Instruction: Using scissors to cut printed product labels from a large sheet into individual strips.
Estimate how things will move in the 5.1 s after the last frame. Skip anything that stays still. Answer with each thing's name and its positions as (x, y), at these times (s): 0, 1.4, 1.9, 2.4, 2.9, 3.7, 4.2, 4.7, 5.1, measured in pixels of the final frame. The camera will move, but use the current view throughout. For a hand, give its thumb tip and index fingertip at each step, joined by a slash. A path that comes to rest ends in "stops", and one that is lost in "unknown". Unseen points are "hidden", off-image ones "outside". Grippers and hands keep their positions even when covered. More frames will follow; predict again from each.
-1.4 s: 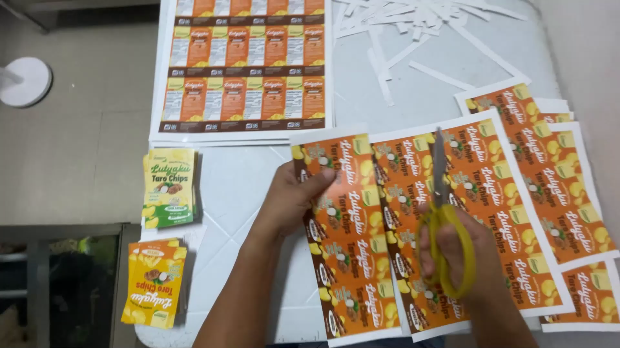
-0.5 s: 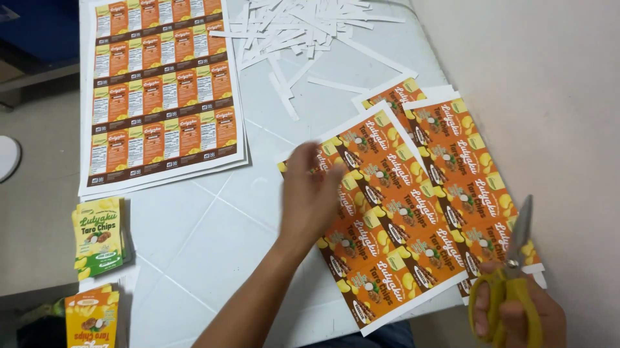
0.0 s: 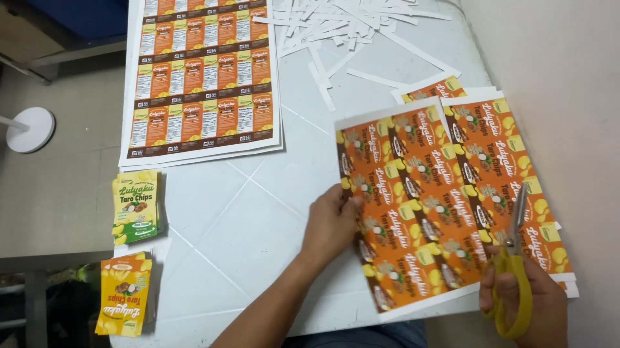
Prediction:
yellow-handled scissors: (512, 253) (347, 254) (345, 254) (345, 255) (347, 258) (350, 254) stops
two-column orange label sheet: (412, 208) (288, 125) stops
left hand: (356, 197)/(362, 197) (224, 122)/(229, 116) (224, 124)/(229, 112) (225, 125)/(229, 116) (225, 127)/(229, 114) (235, 135)/(233, 115) stops
right hand: (500, 268)/(485, 252) (346, 280)/(337, 259) (345, 280)/(335, 259) (344, 283)/(334, 260) (343, 282)/(336, 265) (345, 276)/(338, 259) stops

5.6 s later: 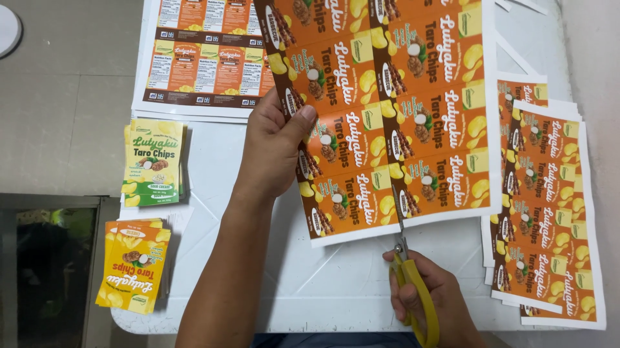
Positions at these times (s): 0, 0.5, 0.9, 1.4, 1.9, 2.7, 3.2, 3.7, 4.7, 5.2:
yellow-handled scissors: (403, 256) (405, 251) (404, 250) (408, 246) (409, 245) (413, 242) (409, 238) (406, 236) (500, 292) (435, 253)
two-column orange label sheet: (385, 110) (390, 113) (388, 113) (392, 115) (391, 114) (388, 115) (384, 115) (380, 114) (367, 108) (393, 128)
left hand: (313, 107)/(313, 79) (322, 113)/(326, 87) (322, 113)/(325, 91) (325, 117)/(330, 95) (325, 116)/(329, 97) (328, 117)/(333, 90) (325, 117)/(330, 91) (320, 115)/(325, 94) (308, 111)/(311, 85) (336, 126)/(340, 101)
right hand: (399, 282)/(383, 261) (402, 279)/(380, 251) (399, 278)/(380, 251) (406, 271)/(393, 279) (402, 274)/(384, 257) (414, 272)/(418, 247) (408, 272)/(419, 238) (404, 275)/(419, 243) (479, 334)/(470, 297) (470, 290)/(413, 272)

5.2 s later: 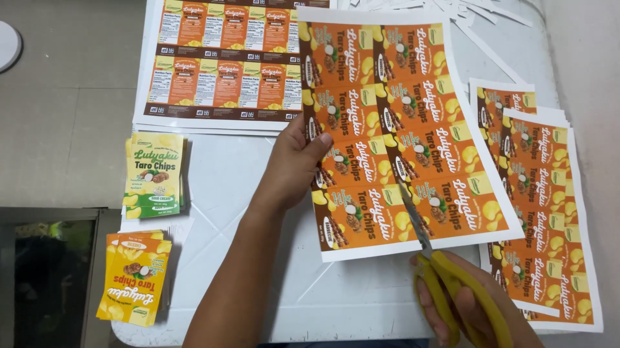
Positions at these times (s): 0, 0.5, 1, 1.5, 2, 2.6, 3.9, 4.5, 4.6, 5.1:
yellow-handled scissors: (428, 256) (432, 245) (427, 244) (425, 239) (423, 238) (424, 239) (427, 241) (413, 237) (412, 237) (422, 238)
two-column orange label sheet: (385, 135) (393, 130) (402, 127) (404, 127) (406, 129) (405, 129) (408, 150) (394, 161) (393, 160) (413, 159)
left hand: (329, 134)/(333, 110) (335, 134)/(338, 106) (339, 135)/(340, 107) (339, 138)/(341, 109) (338, 139)/(342, 109) (339, 139)/(341, 109) (350, 149)/(356, 127) (357, 169)/(339, 156) (359, 182)/(346, 153) (371, 193)/(359, 164)
right hand: (462, 292)/(408, 276) (451, 277)/(419, 261) (435, 279)/(412, 250) (426, 272)/(407, 244) (423, 272)/(407, 245) (419, 272)/(409, 242) (437, 270)/(403, 258) (439, 254)/(407, 269) (433, 253)/(405, 275) (421, 270)/(404, 242)

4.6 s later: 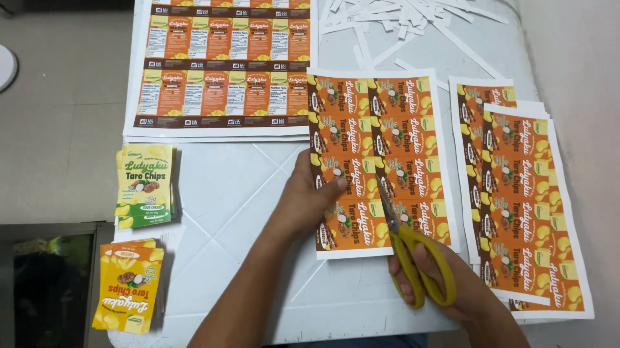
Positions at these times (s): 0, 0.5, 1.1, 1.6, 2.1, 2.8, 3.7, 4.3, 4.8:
two-column orange label sheet: (375, 158) (391, 156) (391, 149) (392, 153) (396, 160) (390, 161) stops
left hand: (343, 180)/(331, 154) (352, 190)/(341, 163) (349, 192)/(337, 153) (350, 195)/(338, 159) (345, 172)/(342, 152) (342, 174)/(339, 155) (346, 178)/(343, 161) stops
right hand: (416, 246)/(392, 270) (407, 263)/(391, 237) (395, 259)/(388, 234) (399, 250)/(391, 229) (395, 264)/(395, 234) (393, 269)/(394, 233) (399, 264)/(394, 232) (390, 284)/(393, 230) (388, 284)/(392, 231)

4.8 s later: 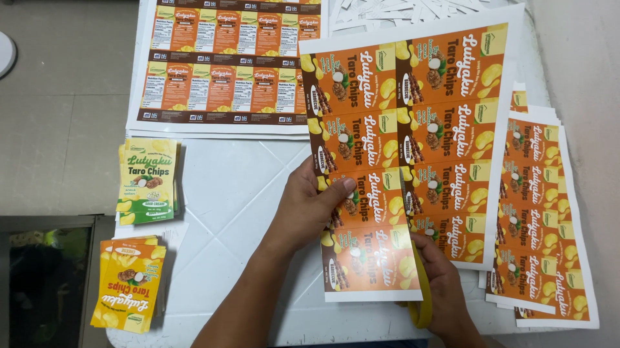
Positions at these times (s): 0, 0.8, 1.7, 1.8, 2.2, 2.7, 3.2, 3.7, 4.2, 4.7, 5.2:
yellow-handled scissors: (411, 239) (413, 245) (410, 242) (410, 242) (410, 243) (406, 253) (407, 241) stops
two-column orange label sheet: (400, 167) (405, 182) (403, 191) (404, 191) (404, 192) (400, 207) (400, 209) (404, 213) stops
left hand: (354, 180)/(351, 162) (356, 172)/(355, 162) (358, 182)/(359, 170) (359, 182)/(358, 170) (359, 184)/(357, 168) (352, 171)/(350, 161) (353, 175)/(354, 163) (357, 178)/(359, 167) (360, 178)/(360, 173) stops
right hand: (393, 288)/(397, 234) (401, 277)/(399, 244) (396, 276)/(399, 236) (396, 274)/(400, 236) (395, 278)/(400, 238) (388, 293)/(398, 248) (425, 268)/(392, 242) (401, 277)/(396, 245) (401, 273)/(394, 246) (401, 271)/(394, 243) (394, 280)/(395, 244)

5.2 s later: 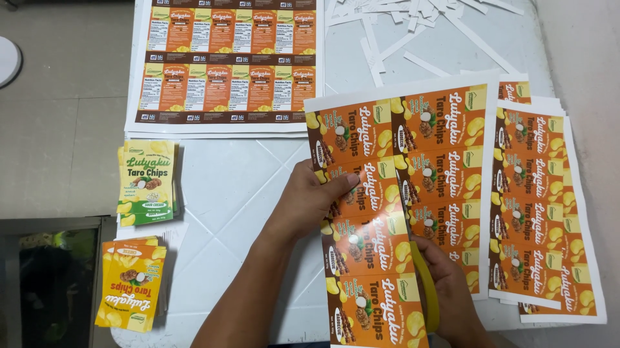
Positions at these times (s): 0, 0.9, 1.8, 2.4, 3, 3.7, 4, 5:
yellow-handled scissors: (412, 240) (413, 234) (409, 239) (410, 231) (411, 231) (414, 222) (411, 220) (416, 210)
two-column orange label sheet: (404, 212) (410, 226) (406, 234) (407, 241) (410, 241) (413, 251) (412, 250) (413, 256)
left hand: (359, 177)/(361, 170) (365, 189)/(365, 185) (361, 175)/(358, 178) (366, 183)/(368, 181) (365, 184)/(367, 181) (370, 192)/(372, 188) (368, 191)/(371, 189) (371, 196)/(371, 196)
right hand: (395, 278)/(396, 241) (411, 255)/(395, 236) (405, 261)/(396, 238) (406, 251)/(393, 231) (406, 254)/(394, 228) (411, 244)/(395, 226) (409, 239)/(394, 224) (412, 232)/(397, 216)

